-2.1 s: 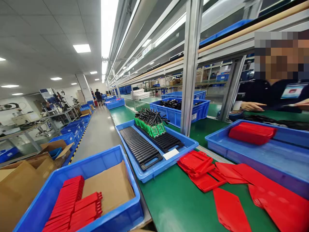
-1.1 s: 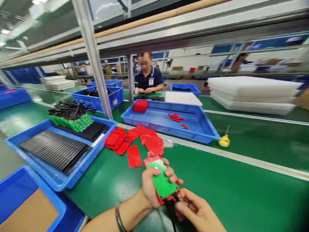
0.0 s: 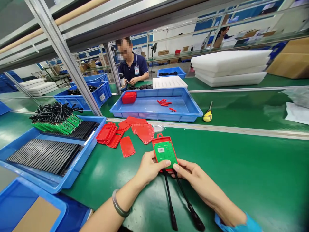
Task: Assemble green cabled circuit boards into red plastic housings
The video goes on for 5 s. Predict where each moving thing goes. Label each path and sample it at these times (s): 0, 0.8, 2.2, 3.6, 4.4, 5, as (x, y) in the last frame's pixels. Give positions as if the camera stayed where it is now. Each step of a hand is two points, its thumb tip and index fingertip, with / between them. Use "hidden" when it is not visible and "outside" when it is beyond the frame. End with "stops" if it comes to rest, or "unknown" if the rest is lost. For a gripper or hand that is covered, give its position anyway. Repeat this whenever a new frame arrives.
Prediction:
red plastic housing base: (165, 153) (163, 152) (167, 155) (163, 155) (177, 167) (176, 169)
green circuit board with two cables: (165, 155) (164, 153) (168, 157) (164, 156) (176, 169) (176, 171)
left hand: (175, 163)/(173, 159) (173, 162)/(171, 156) (176, 165)/(171, 156) (176, 164)/(170, 160) (185, 175)/(181, 167) (184, 177)/(180, 170)
right hand: (171, 164)/(165, 165) (176, 160)/(171, 159) (172, 164)/(171, 167) (173, 165)/(173, 167) (177, 155)/(170, 155) (178, 155)/(171, 158)

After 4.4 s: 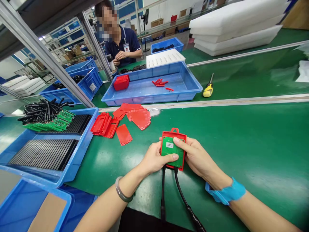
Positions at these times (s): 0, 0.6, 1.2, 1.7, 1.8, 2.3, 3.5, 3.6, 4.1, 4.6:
red plastic housing base: (173, 150) (173, 151) (163, 140) (165, 138) (164, 138) (176, 136) (187, 132) (187, 132) (176, 138) (174, 138)
green circuit board with two cables: (172, 151) (173, 153) (164, 141) (165, 139) (165, 138) (175, 138) (187, 133) (186, 133) (176, 139) (173, 139)
left hand: (182, 157)/(179, 148) (182, 158)/(177, 151) (166, 139)/(169, 139) (173, 143)/(171, 138) (177, 147)/(171, 137) (179, 149)/(165, 145) (177, 143)/(168, 147) (181, 146)/(171, 145) (182, 152)/(168, 144) (178, 149)/(167, 142)
right hand: (173, 138)/(166, 139) (174, 137)/(168, 141) (166, 147)/(160, 137) (167, 144)/(162, 135) (169, 142)/(165, 133) (171, 139)/(170, 132) (183, 132)/(181, 126) (183, 133)/(179, 128) unknown

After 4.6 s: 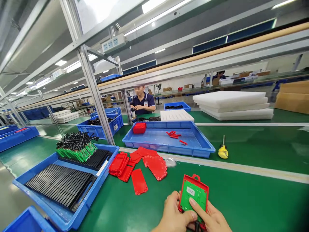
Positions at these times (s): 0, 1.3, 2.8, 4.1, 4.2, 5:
red plastic housing base: (194, 198) (175, 184) (172, 186) (176, 190) (178, 189) (188, 205)
green circuit board with two cables: (194, 199) (175, 184) (171, 185) (177, 192) (178, 191) (188, 208)
left hand: (200, 214)/(187, 203) (183, 195)/(182, 192) (182, 193)/(177, 189) (189, 200)/(184, 197) (189, 199)/(184, 198) (199, 228)/(198, 213)

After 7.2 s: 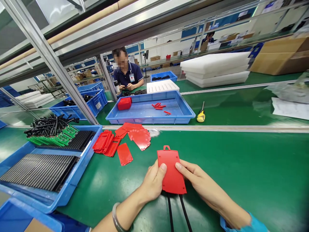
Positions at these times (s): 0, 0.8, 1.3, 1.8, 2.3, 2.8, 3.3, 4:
red plastic housing base: (170, 170) (179, 186) (168, 175) (167, 175) (168, 175) (167, 177) (166, 175) (163, 173)
red plastic cover plate: (171, 171) (181, 181) (169, 171) (167, 171) (168, 171) (168, 170) (168, 170) (163, 170)
left hand: (165, 164)/(172, 160) (184, 193)/(186, 186) (174, 176)/(171, 172) (175, 176)/(172, 175) (169, 177)/(167, 171) (170, 169)/(167, 168) (171, 175)/(169, 170) (176, 179)/(170, 173)

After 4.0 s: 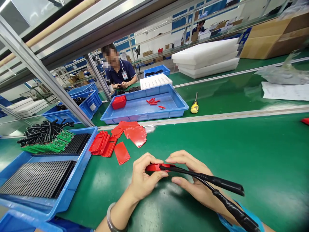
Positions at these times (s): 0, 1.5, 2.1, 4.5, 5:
red plastic housing base: (157, 169) (162, 157) (156, 162) hidden hidden
red plastic cover plate: (157, 166) (162, 155) (156, 160) hidden hidden
left hand: (169, 173)/(164, 168) (171, 184)/(159, 150) (151, 152)/(151, 148) (70, 137)/(67, 131) (61, 138)/(58, 134)
right hand: (170, 176)/(166, 164) (171, 160)/(164, 163) (165, 164)/(160, 152) unknown

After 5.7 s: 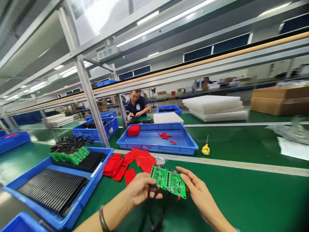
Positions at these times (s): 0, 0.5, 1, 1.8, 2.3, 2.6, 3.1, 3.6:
double green circuit board panel with four cables: (168, 181) (171, 194) (169, 194) (166, 192) (164, 191) (160, 186) (159, 185) (155, 185)
left hand: (156, 179)/(155, 182) (168, 190)/(171, 194) (170, 192)/(172, 198) (168, 190)/(174, 197) (166, 189)/(169, 197) (161, 182)/(162, 186) (159, 181)/(160, 184) (158, 182)/(158, 183)
right hand: (180, 171)/(174, 166) (182, 182)/(176, 180) (181, 183)/(176, 183) (177, 180)/(176, 183) (176, 180)/(178, 187) (166, 160)/(168, 164) (159, 167)/(158, 168) (155, 174)/(154, 176)

